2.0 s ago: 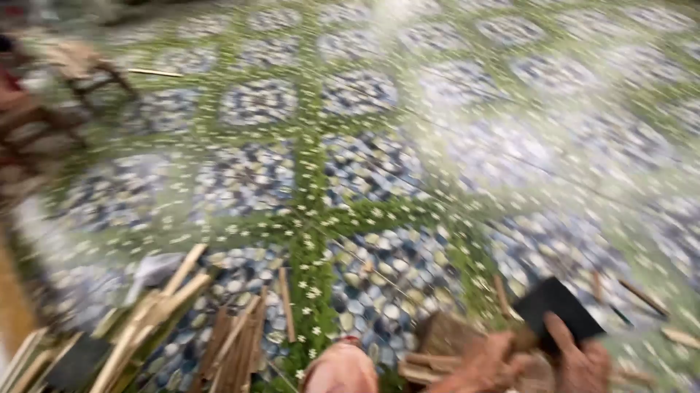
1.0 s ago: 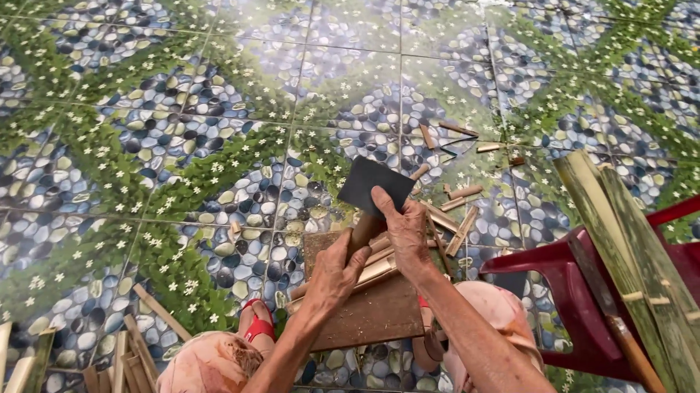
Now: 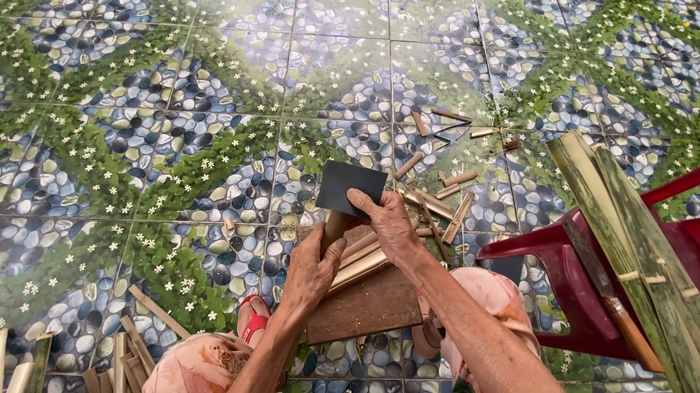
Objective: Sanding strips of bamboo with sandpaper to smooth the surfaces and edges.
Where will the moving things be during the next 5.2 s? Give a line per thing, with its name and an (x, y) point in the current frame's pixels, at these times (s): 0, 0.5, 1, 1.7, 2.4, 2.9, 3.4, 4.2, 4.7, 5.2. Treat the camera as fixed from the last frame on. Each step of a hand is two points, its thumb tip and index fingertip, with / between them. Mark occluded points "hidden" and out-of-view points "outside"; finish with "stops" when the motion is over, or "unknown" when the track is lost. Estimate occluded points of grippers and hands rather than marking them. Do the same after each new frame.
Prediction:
dark square of sandpaper: (351, 190) (346, 193) (345, 191) (384, 167) (349, 187) (351, 190) (357, 177) (317, 226) (338, 195) (337, 201)
brown split bamboo strip: (315, 271) (316, 274) (320, 274) (322, 276) (316, 287) (318, 288) (325, 272) (289, 223) (298, 211) (274, 224)
left hand: (345, 237)/(332, 228) (341, 234)/(344, 243) (349, 240)/(339, 235) (348, 235)/(347, 242) (338, 233)/(348, 240) (337, 237)/(352, 239) (354, 238)/(351, 244) (262, 206)/(265, 185) (233, 203)/(223, 184) (176, 213)/(166, 207)
right hand: (339, 187)/(340, 198) (340, 194)/(347, 204) (340, 197)/(344, 210) (385, 166)/(376, 181) (344, 186)/(341, 190) (354, 190)/(353, 194) (354, 171)/(354, 181) (320, 225)/(326, 247) (342, 204)/(349, 212) (333, 204)/(334, 232)

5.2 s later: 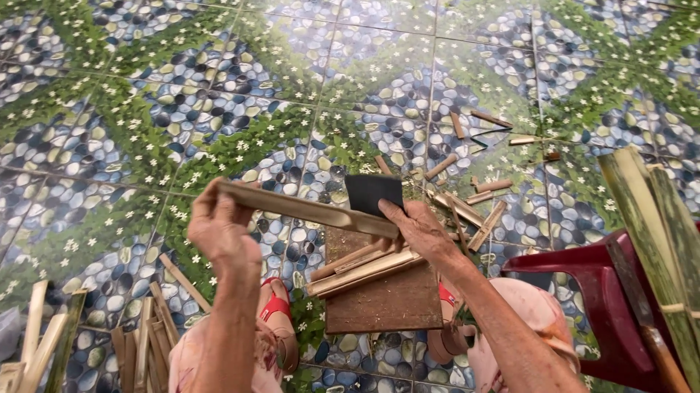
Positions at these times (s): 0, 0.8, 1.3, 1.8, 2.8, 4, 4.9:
dark square of sandpaper: (375, 196) (427, 158) (389, 181) (379, 188) (389, 190) (393, 188) (390, 184)
brown split bamboo strip: (312, 212) (360, 232) (344, 215) (334, 209) (349, 275) (350, 269) (349, 268)
left hand: (221, 190)/(212, 184) (369, 241)/(371, 214) (356, 210)/(358, 185) (269, 189)/(282, 163) (372, 227)/(375, 232) (382, 234)/(377, 223) (384, 236)/(380, 237)
right hand: (372, 198)/(368, 227) (423, 169)/(415, 196) (388, 192)/(380, 216) (380, 206)/(392, 234) (379, 189)/(387, 187) (388, 189)/(391, 201) (387, 189)/(388, 205)

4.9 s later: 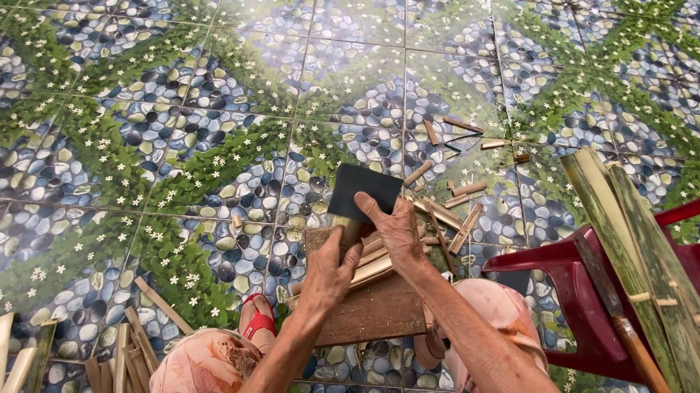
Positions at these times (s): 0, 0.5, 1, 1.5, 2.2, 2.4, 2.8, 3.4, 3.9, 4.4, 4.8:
dark square of sandpaper: (364, 193) (362, 200) (362, 202) (360, 194) (358, 197) (361, 194) (360, 197) (355, 199) (356, 203) (362, 190) (394, 175)
right hand: (361, 198)/(364, 214) (352, 198)/(354, 211) (346, 196)/(349, 225) (357, 199)/(356, 217) (349, 193)/(351, 217) (359, 196)/(357, 214) (360, 201)/(359, 216) (355, 206)/(356, 217) (356, 204)/(356, 220) (359, 192)/(353, 215) (396, 177)/(386, 189)

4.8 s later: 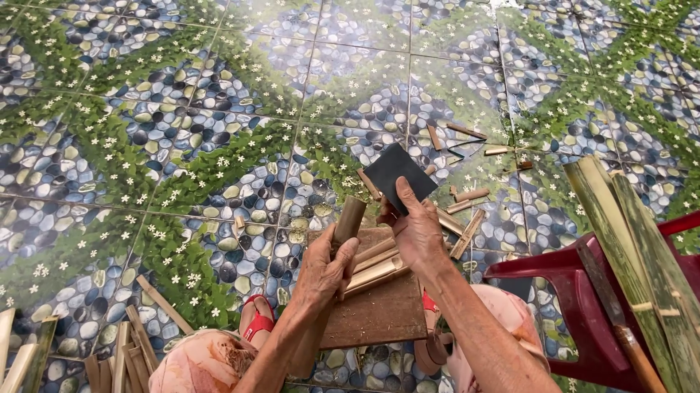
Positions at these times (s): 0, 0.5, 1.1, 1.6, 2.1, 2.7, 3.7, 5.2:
dark square of sandpaper: (399, 179) (371, 191) (368, 192) (365, 197) (367, 198) (366, 198) (362, 197) (369, 192)
right hand: (401, 181)/(391, 193) (361, 191)/(363, 206) (369, 199)/(372, 214) (361, 199)/(358, 206) (363, 198)/(360, 205) (368, 200)/(364, 206) (359, 199)/(359, 211) (367, 197)/(368, 208)

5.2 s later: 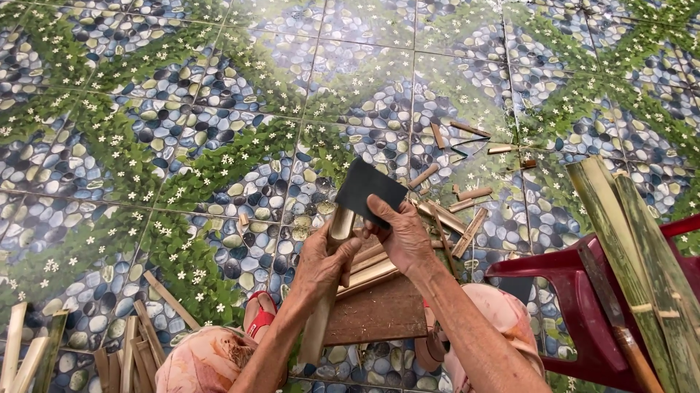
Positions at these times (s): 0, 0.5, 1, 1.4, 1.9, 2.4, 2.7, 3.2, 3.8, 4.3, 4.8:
dark square of sandpaper: (371, 193) (365, 198) (382, 191) (378, 192) (383, 188) (398, 184) (373, 204) (334, 237) (339, 240) (344, 237) (375, 207)
brown split bamboo strip: (328, 278) (331, 284) (355, 287) (356, 292) (357, 285) (351, 274) (330, 258) (304, 227) (307, 235) (310, 234) (320, 222)
left hand: (363, 237)/(357, 242) (364, 239)/(359, 249) (386, 243)/(376, 229) (375, 247)/(378, 244) (374, 247)/(361, 211) (369, 252)/(367, 226) (333, 219)/(334, 210) (259, 199)/(277, 170) (236, 195)/(244, 178) (235, 197)/(250, 181) (246, 198)/(248, 167)
right hand: (368, 198)/(370, 209) (352, 201)/(355, 202) (372, 191)/(362, 205) (370, 194)/(362, 202) (377, 196)/(370, 199) (394, 189)/(379, 200) (371, 210)/(362, 226) (334, 242)/(339, 269) (347, 245)/(359, 255) (354, 243)/(366, 251) (377, 216)/(383, 239)

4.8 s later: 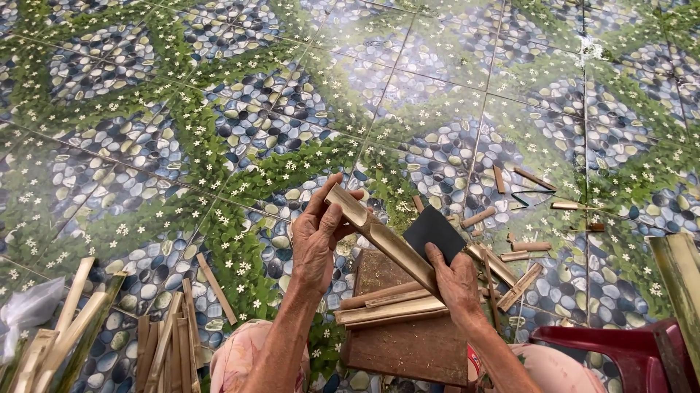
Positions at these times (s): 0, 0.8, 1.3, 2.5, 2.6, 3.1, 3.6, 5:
dark square of sandpaper: (434, 238) (413, 243) (422, 238) (454, 221) (458, 222) (458, 221) (452, 220) (461, 227)
brown split bamboo strip: (385, 241) (372, 239) (372, 234) (390, 297) (391, 297) (390, 295) (389, 296) (392, 270)
left hand: (335, 205)/(338, 176) (320, 201)/(329, 179) (319, 201)/(324, 178) (424, 268)/(425, 267) (426, 269)/(425, 265) (421, 276)/(417, 268) (424, 278)/(417, 271) (398, 232)/(408, 231)
right hand: (436, 247)/(437, 272) (414, 260)/(414, 285) (420, 250)/(423, 280) (436, 228)/(434, 246) (435, 223)/(434, 234) (446, 229)/(451, 248) (438, 231)/(432, 235) (446, 230)/(438, 235)

